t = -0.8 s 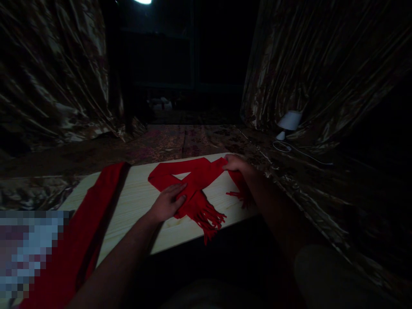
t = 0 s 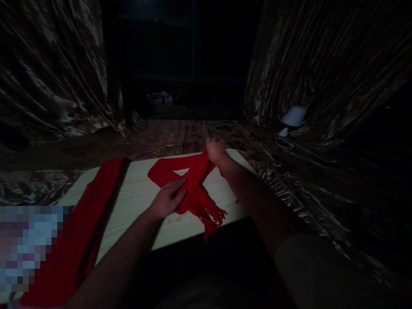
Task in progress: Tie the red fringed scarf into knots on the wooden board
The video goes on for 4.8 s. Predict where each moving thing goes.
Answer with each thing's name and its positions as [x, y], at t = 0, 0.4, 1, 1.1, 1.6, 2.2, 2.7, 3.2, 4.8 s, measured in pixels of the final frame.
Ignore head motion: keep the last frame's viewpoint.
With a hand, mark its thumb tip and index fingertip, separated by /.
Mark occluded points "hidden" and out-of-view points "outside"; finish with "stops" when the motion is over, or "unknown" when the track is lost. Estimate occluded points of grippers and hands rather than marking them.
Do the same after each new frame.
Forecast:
red fringed scarf: [193, 180] [194, 179] [194, 180] [194, 179] [194, 180] [186, 178] [187, 179] [187, 180] [179, 183]
left hand: [186, 191]/[186, 179] [186, 191]/[186, 180] [186, 191]/[185, 180] [186, 191]/[185, 180] [184, 192]/[185, 181] [173, 189]/[176, 179] [175, 190]/[175, 182] [173, 189]/[173, 180] [178, 181]/[176, 181]
right hand: [210, 148]/[208, 143] [227, 158]/[227, 158] [224, 160]/[226, 162] [219, 160]/[220, 161] [226, 159]/[227, 162] [217, 174]/[219, 169] [236, 191]/[227, 196] [232, 180]/[225, 182] [188, 169]/[180, 164]

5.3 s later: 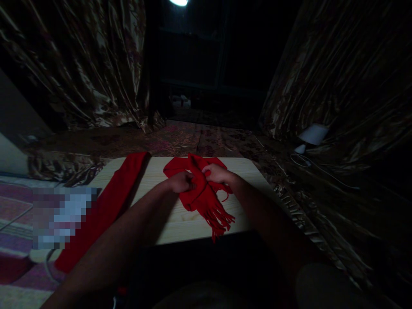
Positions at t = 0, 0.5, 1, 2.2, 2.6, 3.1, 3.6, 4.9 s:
left hand: [196, 188]/[194, 187] [195, 188]/[194, 184] [196, 187]/[195, 185] [197, 178]/[192, 177] [192, 175]/[187, 176] [192, 178]/[187, 174] [194, 192]/[194, 179] [193, 178]/[192, 174]
right hand: [207, 180]/[201, 177] [207, 182]/[201, 178] [208, 177]/[202, 174] [209, 153]/[203, 153] [209, 157]/[204, 152] [203, 163]/[203, 159] [201, 165]/[203, 163] [194, 169]/[191, 173]

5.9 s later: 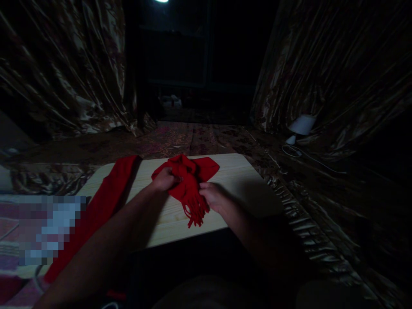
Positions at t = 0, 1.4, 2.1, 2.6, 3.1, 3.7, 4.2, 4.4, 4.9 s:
red fringed scarf: [187, 181] [186, 178] [189, 180] [191, 182] [194, 185] [194, 187] [194, 189] [195, 189] [193, 193]
left hand: [184, 180]/[182, 178] [182, 180]/[183, 176] [186, 181]/[185, 180] [187, 181]/[186, 179] [184, 182]/[185, 178] [185, 178]/[186, 177] [185, 181]/[191, 168] [187, 178]/[191, 171] [186, 191]/[192, 181]

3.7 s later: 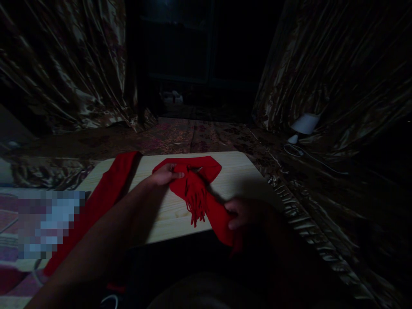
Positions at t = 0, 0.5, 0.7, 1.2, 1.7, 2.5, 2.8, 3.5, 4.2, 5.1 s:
left hand: [186, 175]/[186, 174] [186, 178]/[191, 165] [187, 175]/[191, 168] [186, 188]/[192, 179] [184, 187]/[187, 182] [184, 182]/[190, 178] [187, 180]/[191, 175] [185, 180]/[189, 177] [181, 182]/[186, 179] [197, 185]/[198, 177]
right hand: [231, 232]/[228, 223] [207, 202]/[208, 199] [205, 180]/[205, 180] [191, 190]/[193, 183] [187, 180]/[189, 178] [184, 186]/[186, 183] [186, 182]/[187, 176] [208, 215]/[206, 207] [222, 234]/[217, 221] [196, 170]/[199, 161]

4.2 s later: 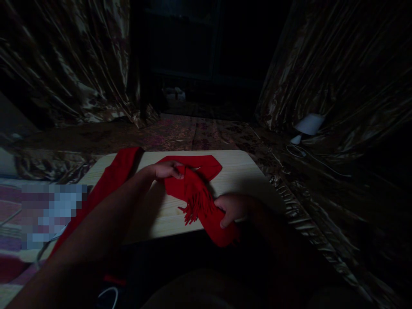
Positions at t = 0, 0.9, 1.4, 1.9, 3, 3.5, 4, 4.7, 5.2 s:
left hand: [183, 179]/[188, 176] [199, 183]/[200, 174] [194, 175]/[199, 170] [187, 172]/[196, 166] [185, 177]/[188, 164] [184, 175]/[187, 171] [190, 189]/[192, 175] [192, 184]/[192, 174] [192, 183]/[191, 174]
right hand: [223, 232]/[218, 220] [198, 168]/[201, 159] [204, 187]/[215, 199] [194, 180]/[198, 183] [189, 186]/[193, 170] [199, 206]/[191, 201] [197, 175]/[194, 166] [212, 209]/[210, 204] [242, 214]/[237, 205]

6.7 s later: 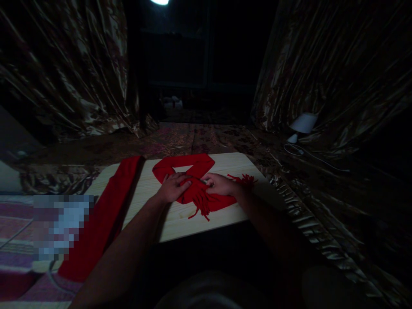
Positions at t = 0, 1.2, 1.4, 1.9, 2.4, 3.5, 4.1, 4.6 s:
right hand: [205, 193]/[200, 182] [198, 197]/[196, 183] [194, 207]/[189, 198] [214, 212]/[208, 212] [243, 197]/[237, 196] [235, 208]/[228, 202] [243, 205]/[239, 200] [243, 198]/[235, 196]

